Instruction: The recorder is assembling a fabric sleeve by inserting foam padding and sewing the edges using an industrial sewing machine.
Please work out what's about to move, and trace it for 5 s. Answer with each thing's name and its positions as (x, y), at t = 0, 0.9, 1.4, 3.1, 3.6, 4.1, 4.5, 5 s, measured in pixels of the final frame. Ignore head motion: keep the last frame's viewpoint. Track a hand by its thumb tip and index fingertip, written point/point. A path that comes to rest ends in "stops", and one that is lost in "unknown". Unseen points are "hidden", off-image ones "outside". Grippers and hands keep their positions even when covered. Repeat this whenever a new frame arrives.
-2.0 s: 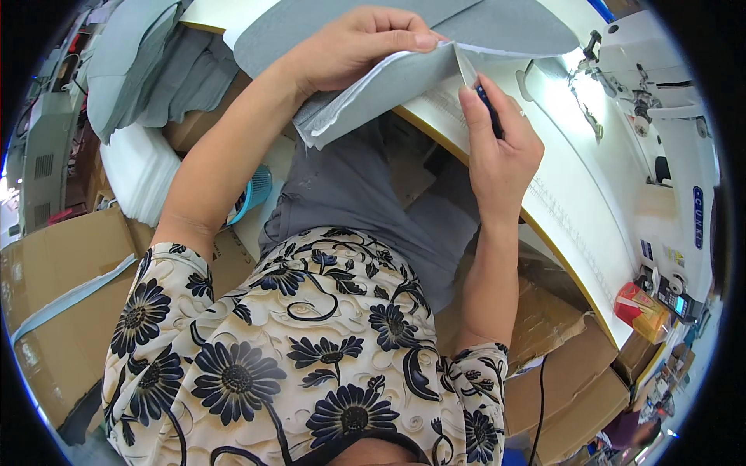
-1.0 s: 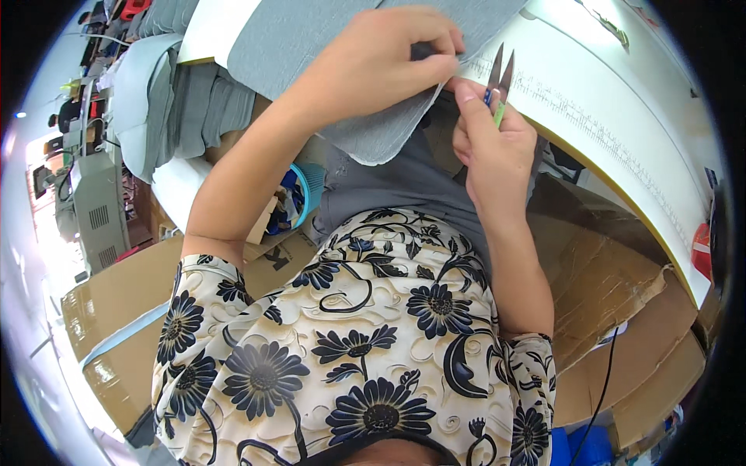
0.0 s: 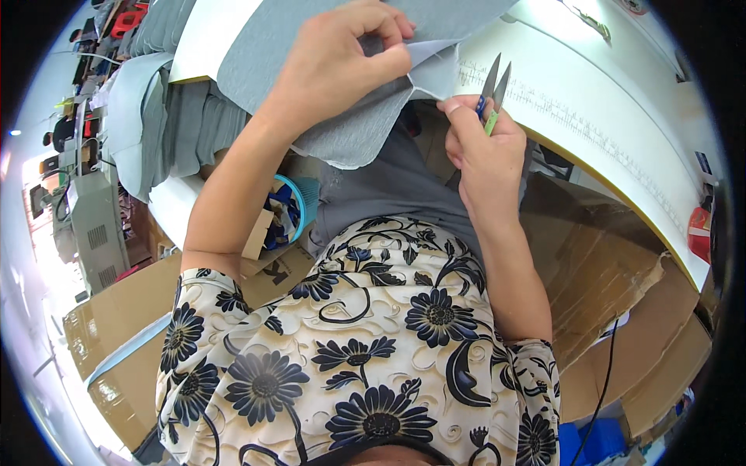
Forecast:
blue and green thread snips: (493, 98) (538, 91) (643, 136) stops
gray fabric sleeve: (344, 64) (352, 31) (331, 18) (340, 44) (360, 38) (387, 63) (383, 36) (468, 9)
white foam padding sheet: hidden (299, 141) (309, 146) (294, 158) (295, 151) (218, 40) (197, 26) outside
left hand: (406, 49)/(397, 49) (422, 20)/(419, 27) (409, 11)/(406, 21) outside outside (500, 32)/(518, 9) outside outside
right hand: (448, 102)/(444, 109) (522, 87)/(539, 79) (522, 75)/(512, 38) (487, 107)/(481, 94) (503, 105)/(497, 89) (535, 99)/(526, 79) (568, 57)/(557, 35) (578, 34)/(570, 19)

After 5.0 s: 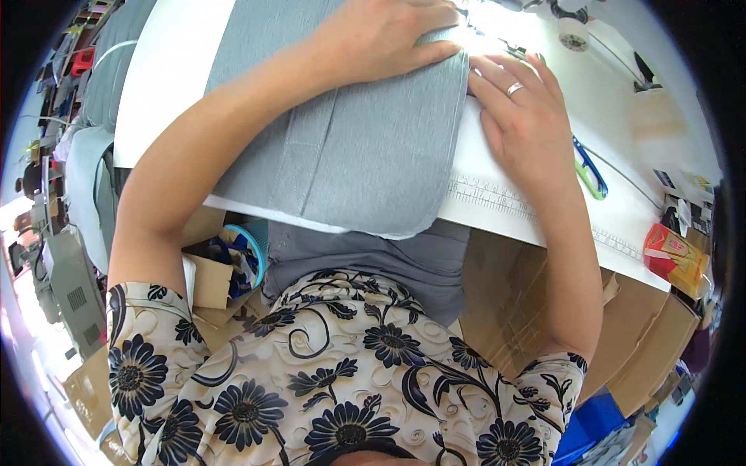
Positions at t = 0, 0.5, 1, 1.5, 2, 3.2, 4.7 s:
gray fabric sleeve: (344, 105) (374, 104) (356, 115) (346, 114) (346, 119) (351, 79) (339, 113)
white foam padding sheet: (198, 82) (245, 75) (226, 90) (219, 90) (222, 102) (224, 76) (217, 117)
left hand: (447, 46)/(446, 19) (461, 58)/(460, 37) (446, 107)/(457, 77) (443, 118)/(463, 87) (437, 114)/(452, 89) (434, 66)/(436, 42) (431, 152)/(440, 115)
right hand: (484, 97)/(472, 80) (491, 124)/(479, 107) (487, 146)/(478, 126) (476, 146)/(468, 128) (475, 144)/(466, 128) (479, 128)/(465, 108) (479, 153)/(462, 130)

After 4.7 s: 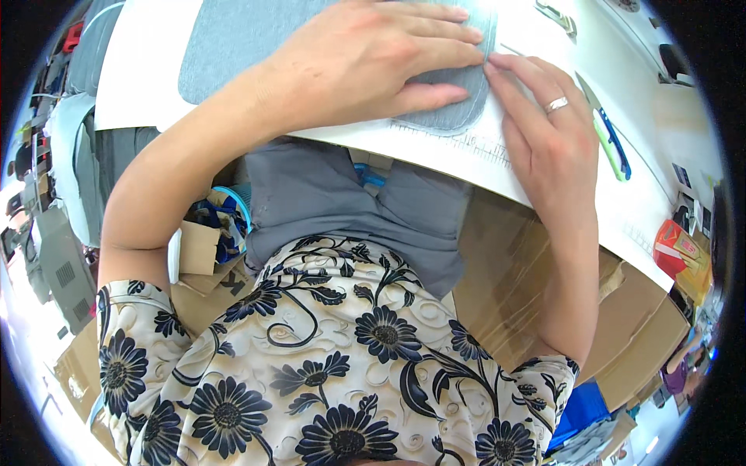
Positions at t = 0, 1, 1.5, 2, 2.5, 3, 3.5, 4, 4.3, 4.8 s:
gray fabric sleeve: (332, 41) outside outside outside outside (161, 6) (165, 90) (95, 134) (102, 133) (78, 153)
white foam padding sheet: (169, 52) hidden hidden hidden hidden (86, 103) (199, 194) (127, 221) (135, 200) (113, 205)
left hand: (457, 95)/(470, 52) (441, 41)/(467, 15) outside outside outside (287, 18)/outside (188, 82)/(199, 32) (168, 242)/(151, 229) (170, 230)/(157, 218) (148, 244)/(136, 243)
right hand: (513, 107)/(496, 74) (515, 50)/(506, 32) (518, 32)/(503, 1) (517, 33)/(504, 3) (526, 28)/outside (521, 87)/(492, 39) (303, 229)/(277, 210) (179, 180)/(163, 129) (192, 175)/(193, 125) (166, 204)/(141, 156)

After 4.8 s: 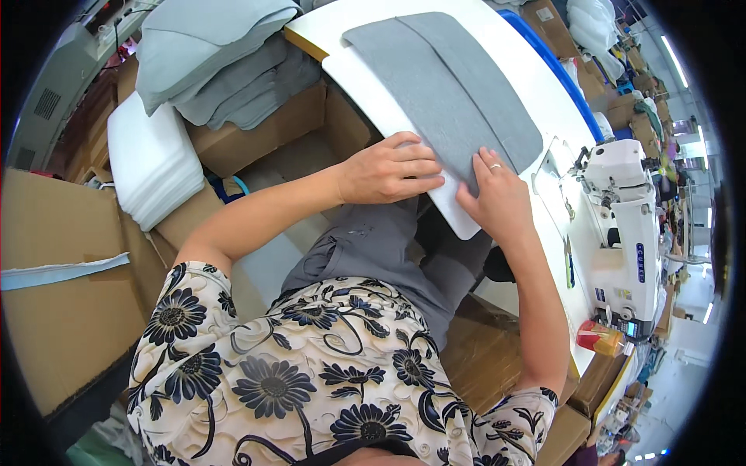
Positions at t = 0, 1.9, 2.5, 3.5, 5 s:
gray fabric sleeve: (445, 96) (553, 199) (535, 187) (510, 169) (501, 132)
white foam padding sheet: (396, 134) (515, 256) (500, 237) (466, 170) (486, 175)
left hand: (421, 186)/(441, 180) (533, 205)/(534, 192) (544, 188)/(545, 179) (476, 144)/(469, 135) (487, 178)/(479, 190)
right hand: (464, 183)/(477, 154) (534, 260)/(528, 257) (514, 248)/(511, 237) (495, 204)/(498, 193) (492, 173)/(492, 162)

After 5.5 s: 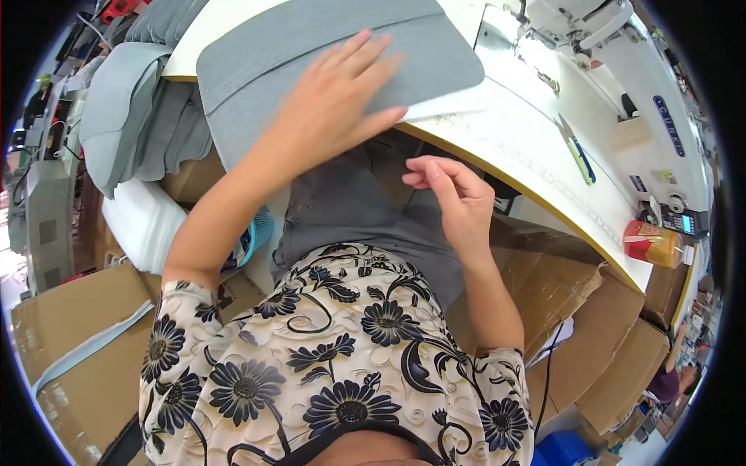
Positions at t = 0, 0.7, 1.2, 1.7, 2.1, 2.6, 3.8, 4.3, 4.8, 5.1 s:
gray fabric sleeve: (332, 76) (400, 67) (383, 62) (388, 59) (379, 48) (373, 51) (352, 80) (342, 76) (339, 77) (363, 88)
white foam padding sheet: (437, 111) (380, 181) (356, 176) (338, 167) (336, 156) (321, 164) (348, 159) (346, 143) (377, 144) (394, 145)
left hand: (393, 97)/(396, 58) (475, 118)/(490, 81) (478, 78)/(472, 57) (476, 92)/(473, 65) (468, 73)/(471, 55) (458, 66)/(463, 58) (426, 90)/(431, 67) (430, 61)/(423, 60) (449, 57)/(433, 54) (458, 74)/(452, 59)
right hand: (432, 167)/(415, 162) (423, 152)/(402, 165) (400, 152)/(384, 172) (409, 135)/(383, 136) (390, 141)/(373, 147) (386, 141)/(370, 146) (439, 89)/(431, 93) (434, 84)/(424, 98) (410, 160)/(398, 155) (364, 156)/(357, 146)

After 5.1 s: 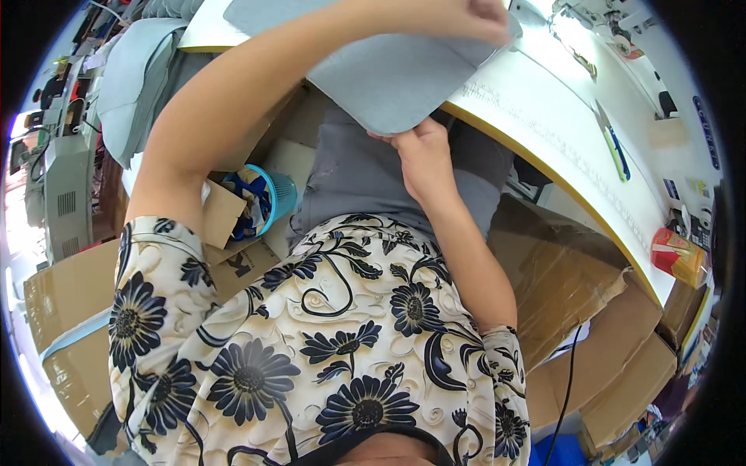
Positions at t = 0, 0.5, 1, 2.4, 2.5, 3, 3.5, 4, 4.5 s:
gray fabric sleeve: (385, 47) (412, 49) (415, 54) (415, 24) (413, 19) (439, 4) (422, 33) (428, 42) (432, 37)
white foam padding sheet: (417, 109) (446, 114) (440, 122) hidden hidden hidden hidden hidden hidden
left hand: (491, 37)/(484, 23) (427, 87)/(456, 75) (409, 86)/(433, 75) (394, 101)/(435, 69) (395, 102)/(434, 71) (517, 6)/(519, 0) (522, 30)/(535, 21) (519, 42)/(525, 30) (525, 39)/(533, 25)
right hand: (384, 119)/(377, 109) (469, 115)/(449, 114) (470, 131)/(452, 130) (480, 122)/(456, 133) (477, 125)/(456, 138) (537, 58)/(536, 45) (541, 66)/(535, 46) (539, 74)/(535, 58) (544, 70)/(536, 51)

